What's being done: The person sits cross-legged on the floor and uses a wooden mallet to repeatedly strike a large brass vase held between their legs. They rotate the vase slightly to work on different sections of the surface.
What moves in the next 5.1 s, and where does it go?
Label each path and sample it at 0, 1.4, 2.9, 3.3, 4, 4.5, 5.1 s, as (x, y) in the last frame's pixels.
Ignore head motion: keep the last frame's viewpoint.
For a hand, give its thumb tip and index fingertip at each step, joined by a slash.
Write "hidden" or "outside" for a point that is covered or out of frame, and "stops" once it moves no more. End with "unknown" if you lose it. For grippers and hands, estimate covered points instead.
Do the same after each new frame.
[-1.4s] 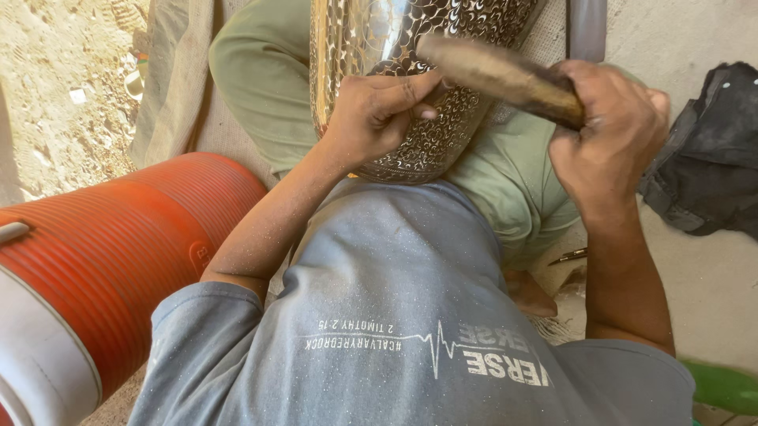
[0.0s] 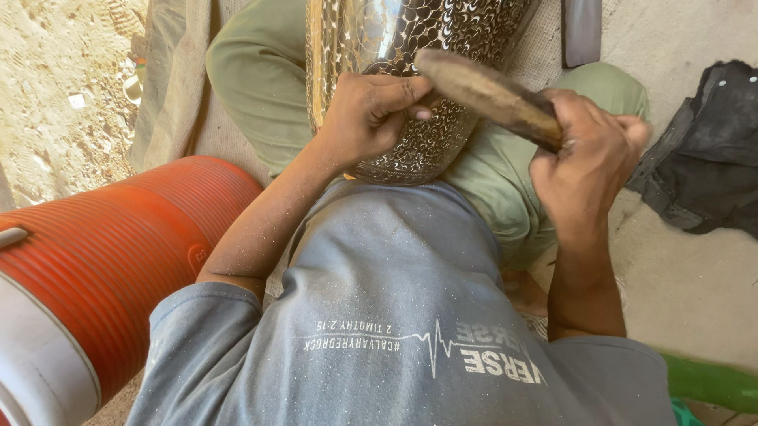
wooden mallet stick: (495, 99) (515, 52) (546, 64) (536, 76) (532, 88) (543, 57) (541, 45)
small metal chisel: (426, 98) (444, 79) (446, 81) (449, 81) (450, 81) (449, 70) (459, 61)
left hand: (408, 97)/(444, 75) (424, 92)/(451, 57) (424, 96)/(460, 59) (424, 98)/(460, 63) (424, 90)/(461, 62) (433, 82)/(459, 46) (436, 80)/(470, 36)
right hand: (559, 117)/(547, 108) (559, 102)/(559, 86) (556, 115)/(578, 82) (560, 127)/(571, 89) (588, 122)/(572, 83) (573, 92)/(578, 61) (587, 96)/(582, 71)

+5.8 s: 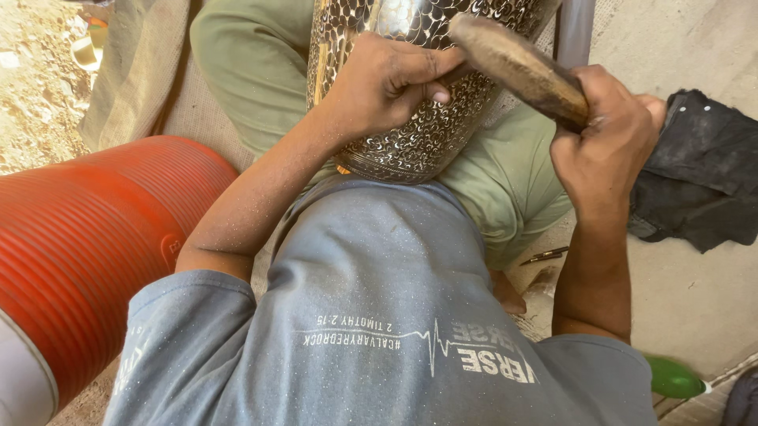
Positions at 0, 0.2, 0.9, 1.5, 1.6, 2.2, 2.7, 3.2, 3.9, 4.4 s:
wooden mallet stick: (523, 71) (527, 75) (582, 72) (532, 79) (612, 71) (596, 70) (623, 48) (545, 63) (639, 60) (635, 41)
small metal chisel: (455, 73) (458, 73) (462, 72) (466, 70) (466, 71) (469, 69) (467, 60) (467, 51) (482, 64) (482, 47)
left hand: (441, 83)/(473, 49) (436, 82)/(471, 51) (434, 81)/(475, 53) (435, 78)/(477, 52) (433, 79)/(477, 52) (448, 81)/(483, 48) (447, 77)/(479, 40) (448, 72)/(480, 27) (461, 71)/(497, 45) (459, 62)/(491, 29)
right hand: (577, 100)/(567, 89) (564, 110)/(564, 97) (559, 119)/(569, 104) (556, 115)/(563, 97) (536, 122)/(569, 93) (549, 128)/(575, 103) (554, 85)/(596, 50) (503, 127)/(541, 103) (533, 110)/(574, 81) (553, 89)/(593, 52)

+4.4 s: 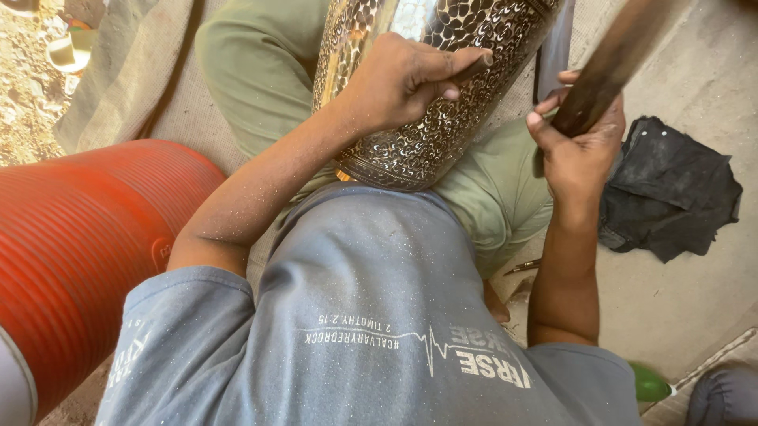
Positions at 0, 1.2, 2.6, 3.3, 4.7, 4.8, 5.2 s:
wooden mallet stick: (606, 71) (546, 68) (615, 56) (579, 23) (529, 41) (588, 33) (570, 30)
small metal chisel: (474, 69) (474, 65) (470, 53) (466, 48) (461, 53) (470, 46) (473, 47)
left hand: (452, 81)/(483, 52) (445, 75)/(485, 51) (461, 72)/(483, 34) (460, 72)/(478, 26) (460, 68)/(477, 22) (463, 71)/(479, 27) (467, 69)/(485, 27)
right hand: (536, 110)/(571, 78) (531, 118)/(551, 71) (539, 76)/(587, 29) (575, 69)/(583, 40) (593, 70)/(572, 55) (557, 80)/(571, 46) (578, 83)/(576, 61)

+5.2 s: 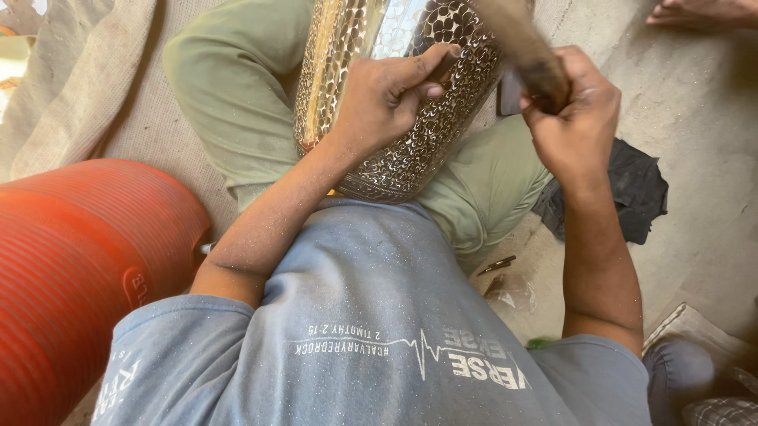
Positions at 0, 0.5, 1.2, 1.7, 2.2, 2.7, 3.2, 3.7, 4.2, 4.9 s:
wooden mallet stick: (526, 50) (566, 45) (510, 24) (553, 10) (590, 3) (508, 43) (537, 7) (519, 20) (496, 51) outside
small metal chisel: (444, 65) (448, 66) (441, 62) (443, 56) (443, 57) (442, 58) (452, 53) (452, 56) (439, 56) (402, 61)
left hand: (439, 85)/(455, 48) (442, 87)/(457, 48) (436, 79)/(454, 42) (433, 79)/(452, 35) (440, 78)/(450, 36) (445, 71)/(454, 30) (453, 71)/(464, 34) (448, 80)/(458, 38) (437, 79)/(447, 36) (414, 77)/(411, 36)
right hand: (534, 97)/(533, 78) (513, 90)/(533, 50) (539, 73)/(538, 38) (547, 63)/(566, 20) (544, 58)/(569, 9) (572, 66)/(553, 39) (539, 72)/(554, 9) (537, 67)/(549, 13) (505, 103)/(531, 68) (540, 42)/outside

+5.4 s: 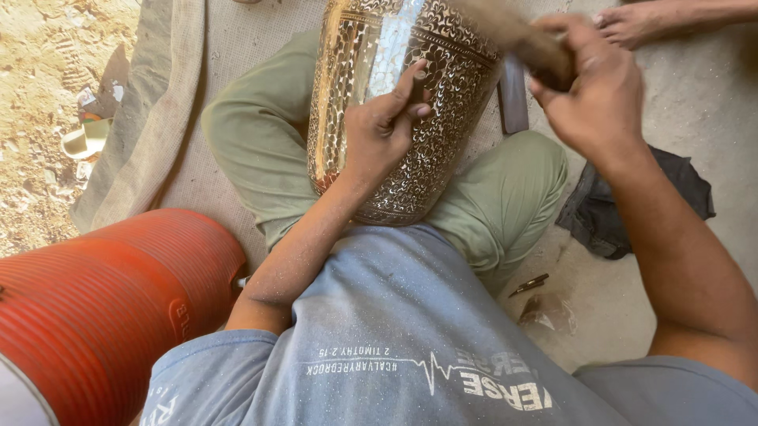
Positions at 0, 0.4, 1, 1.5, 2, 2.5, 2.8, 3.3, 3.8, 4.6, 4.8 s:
wooden mallet stick: (521, 41) (478, 52) (475, 63) (484, 36) (470, 41) (515, 47) (467, 57) (505, 38) (450, 48) (437, 52) (432, 53)
small metal chisel: (417, 86) (415, 88) (415, 95) (417, 87) (416, 90) (419, 75) (413, 82) (406, 75) (398, 76) stops
left hand: (420, 103)/(422, 62) (423, 101)/(420, 63) (418, 100)/(418, 65) (421, 99)/(419, 64) (419, 104)/(419, 64) (423, 98)/(429, 50) (414, 91)/(427, 64) (405, 92)/(413, 50) (405, 89)/(407, 50) (397, 89)/(400, 52) (397, 91)/(399, 51)
right hand: (533, 85)/(540, 38) (545, 66)/(510, 33) (528, 61)/(501, 49) (507, 73)/(497, 25) (513, 79)/(504, 45) (500, 86)/(520, 45) (517, 88)/(512, 63) (492, 68)/(494, 33) (497, 78)/(479, 44) (491, 73)/(474, 58) (482, 77)/(470, 65)

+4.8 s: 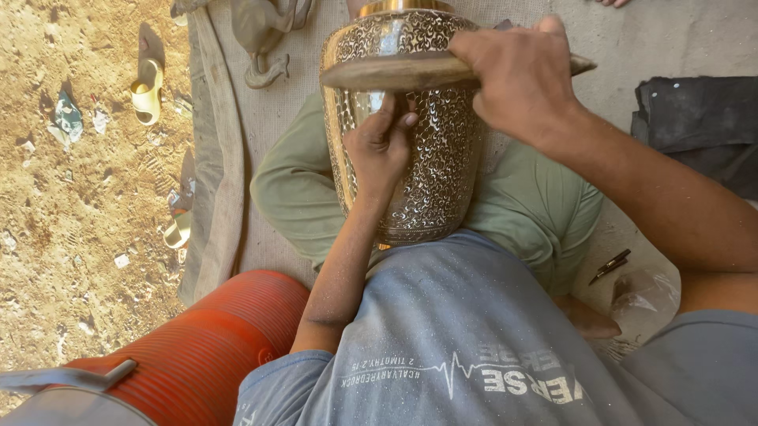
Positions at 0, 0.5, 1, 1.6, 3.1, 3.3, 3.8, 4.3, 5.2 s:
wooden mallet stick: (429, 71) (475, 63) (524, 69) (451, 81) (460, 69) (455, 71) (473, 87) (546, 112) (488, 116)
small metal chisel: (400, 103) (430, 89) (419, 98) (405, 93) (401, 93) (400, 93) (425, 100) (426, 112) (422, 97)
left hand: (408, 115)/(398, 81) (426, 105)/(440, 81) (417, 113)/(430, 100) (407, 105)/(415, 92) (403, 109)/(412, 84) (399, 109)/(410, 92) (417, 109)/(420, 109) (417, 118)/(429, 114) (417, 108)/(428, 101)
right hand: (484, 75)/(468, 69) (480, 113)/(502, 70) (484, 114)/(505, 79) (491, 115)/(482, 82) (468, 114)/(478, 76) (461, 117)/(476, 69) (481, 135)/(491, 114) (477, 148)/(503, 133) (477, 145)/(491, 122)

